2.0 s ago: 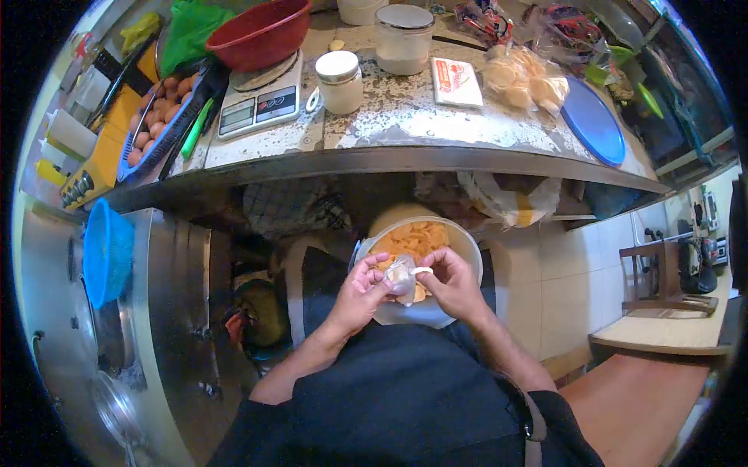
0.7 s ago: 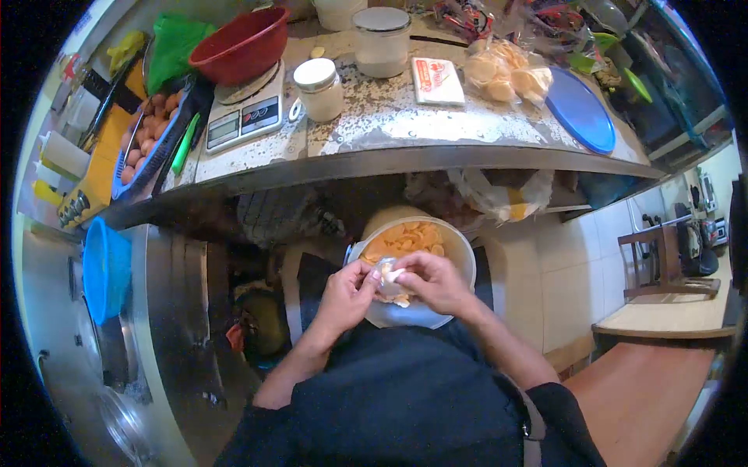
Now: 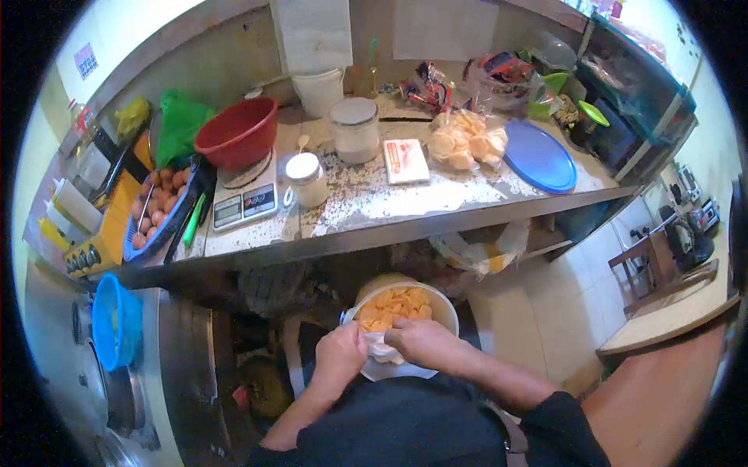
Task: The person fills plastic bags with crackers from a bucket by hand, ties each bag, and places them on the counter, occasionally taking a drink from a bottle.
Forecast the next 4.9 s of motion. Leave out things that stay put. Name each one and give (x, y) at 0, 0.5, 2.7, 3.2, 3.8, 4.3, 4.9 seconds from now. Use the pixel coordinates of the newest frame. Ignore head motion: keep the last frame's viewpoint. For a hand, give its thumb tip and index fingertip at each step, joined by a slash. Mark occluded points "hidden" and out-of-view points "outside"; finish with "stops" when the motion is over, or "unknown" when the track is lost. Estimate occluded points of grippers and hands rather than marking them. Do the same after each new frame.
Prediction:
clear plastic bag of crackers: (380, 347) (393, 351) (388, 310) (384, 300) (394, 324) (392, 326) (390, 351)
left hand: (360, 335)/(355, 338) (380, 343)/(368, 345) unknown
right hand: (399, 347)/(395, 340) (473, 433)/(497, 385) (397, 314)/(408, 308) (380, 308)/(393, 295) (373, 297)/(398, 289) (376, 297)/(391, 285) (412, 355)/(412, 348)

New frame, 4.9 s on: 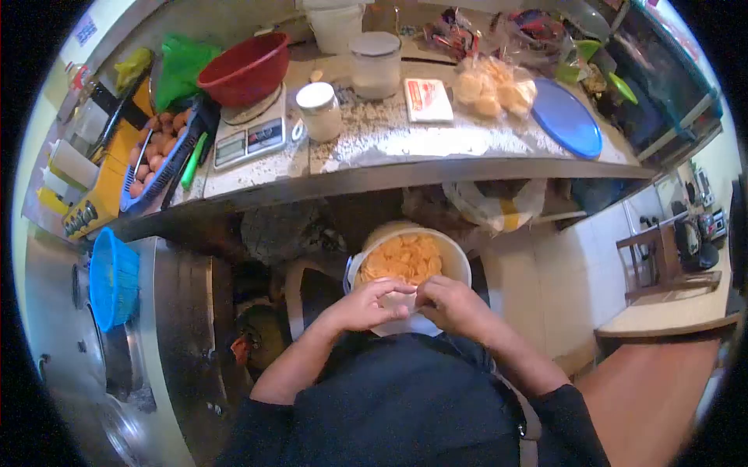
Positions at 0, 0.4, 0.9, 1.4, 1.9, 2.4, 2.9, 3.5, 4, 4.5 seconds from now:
clear plastic bag of crackers: (400, 304) (407, 312) (401, 308) (390, 293) (397, 288) (393, 302) (399, 291) (402, 254) (402, 277) (394, 278)
round cracker: hidden hidden hidden hidden (428, 275) (399, 289) hidden hidden hidden hidden
left hand: (409, 314)/(413, 290) (408, 323)/(406, 319) (388, 316)/(383, 315) (384, 293)/(381, 298) (389, 287)/(388, 284) (382, 284)/(384, 279) (385, 279)/(380, 266) (413, 240)/(425, 232) (407, 243)/(427, 245) (361, 270)/(390, 267)
right hand: (423, 309)/(424, 302) (419, 310)/(418, 302) (422, 291)/(421, 280) (418, 303)/(419, 303) (436, 286)/(431, 265) (401, 290)/(395, 278) (419, 288)/(415, 273) (389, 211)/(389, 199) (419, 265)/(374, 224) (434, 268)/(435, 260)

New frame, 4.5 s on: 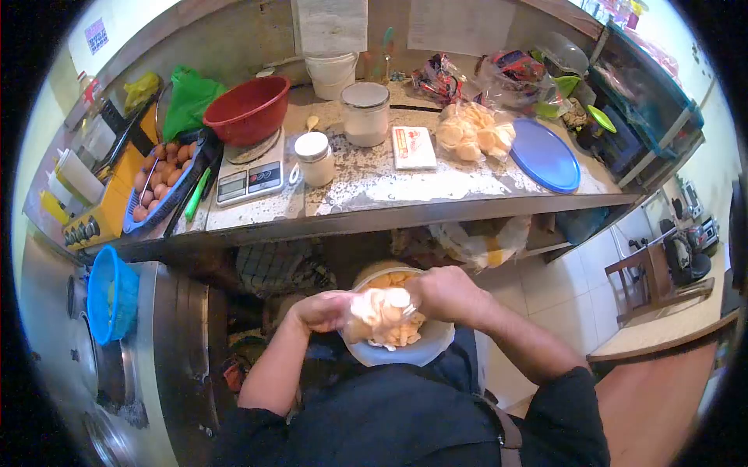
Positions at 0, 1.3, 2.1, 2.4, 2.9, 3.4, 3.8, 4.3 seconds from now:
clear plastic bag of crackers: (381, 312) (362, 285) (378, 293) (352, 287) (379, 280) (372, 275) (415, 289) (410, 308)
left hand: (350, 304)/(377, 302) (392, 306)/(392, 282) (405, 337)/(422, 306) (382, 327)/(403, 314) (406, 322)/(416, 292) (390, 304)/(408, 289) (403, 326)/(403, 323) (409, 299)/(405, 300)
right hand: (417, 302)/(418, 295) (394, 312)/(387, 310) (385, 343)/(372, 345) (379, 338)/(375, 345) (401, 305)/(385, 304) (398, 313)/(393, 305) (413, 337)/(416, 335) (414, 304)/(419, 295)

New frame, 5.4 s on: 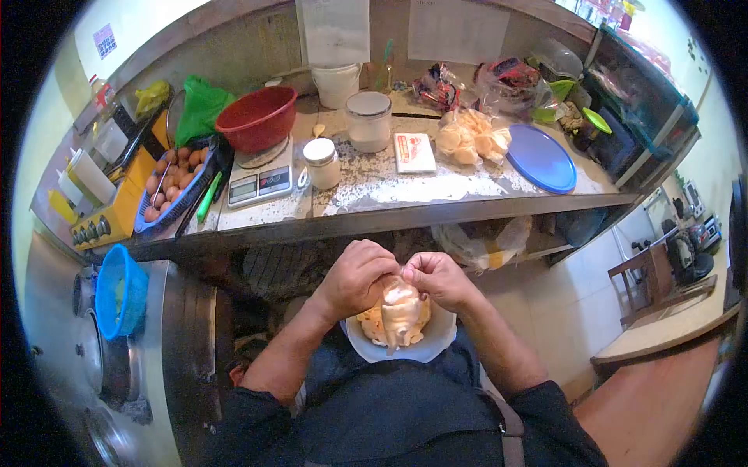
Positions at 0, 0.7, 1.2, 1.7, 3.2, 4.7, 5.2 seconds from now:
clear plastic bag of crackers: (400, 313) (397, 307) (404, 317) (411, 309) (416, 320) (481, 153) (479, 157)
small green square lid: (596, 121) (596, 121) (596, 121) (596, 121) (596, 121) (596, 110) (542, 145)
left hand: (394, 279)/(395, 271) (394, 288)/(393, 281) (398, 296)/(397, 289) (402, 293)/(400, 288) (403, 298)/(397, 293) (483, 186)/(490, 163) (478, 187)/(487, 164)
right hand: (402, 273)/(406, 277) (402, 285)/(407, 286) (402, 299)/(409, 293) (412, 293)/(407, 290) (414, 306)/(408, 304) (604, 119)/(605, 114) (551, 164)/(557, 151)

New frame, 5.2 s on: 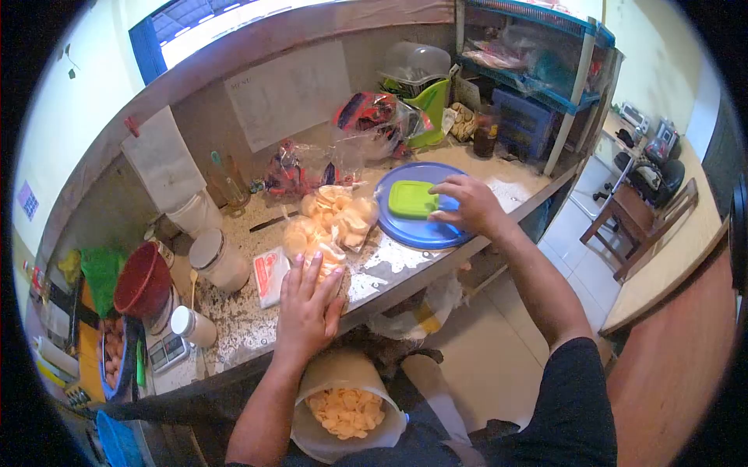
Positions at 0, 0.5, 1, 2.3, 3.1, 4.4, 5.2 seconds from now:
drinking glass with red label: (485, 134) (484, 132) (474, 159) outside outside (517, 367) (498, 144)
right hand: (435, 214)/(439, 193) (467, 126)/(496, 117) (454, 181)/(475, 133) unknown

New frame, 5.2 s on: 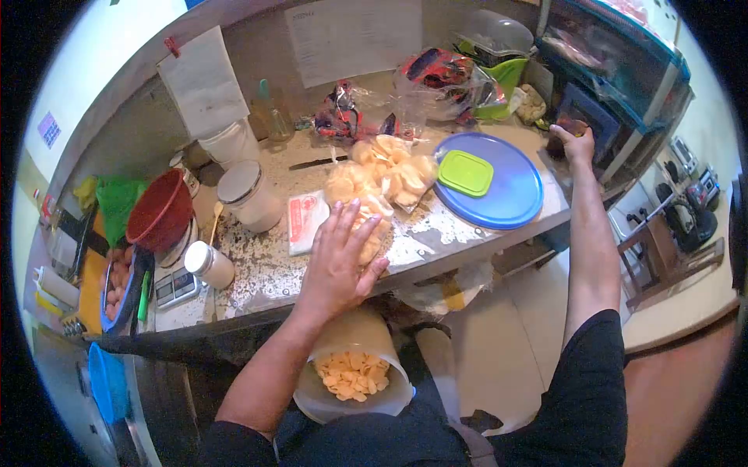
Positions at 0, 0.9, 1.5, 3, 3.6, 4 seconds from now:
small green square lid: (465, 173) (466, 169) (563, 104) (559, 115) stops
round cracker: hidden hidden hidden hidden (330, 361) outside
left hand: (380, 260)/(373, 216) (381, 263)/(370, 217) (386, 263)/(368, 213) (280, 397)/(270, 382) (274, 391)/(267, 376) (251, 364)/(244, 349)
right hand: (554, 127)/(572, 124) (472, 191)/(477, 146) (558, 115)/(573, 104) (342, 356)/(346, 354) (335, 364)/(338, 361) outside

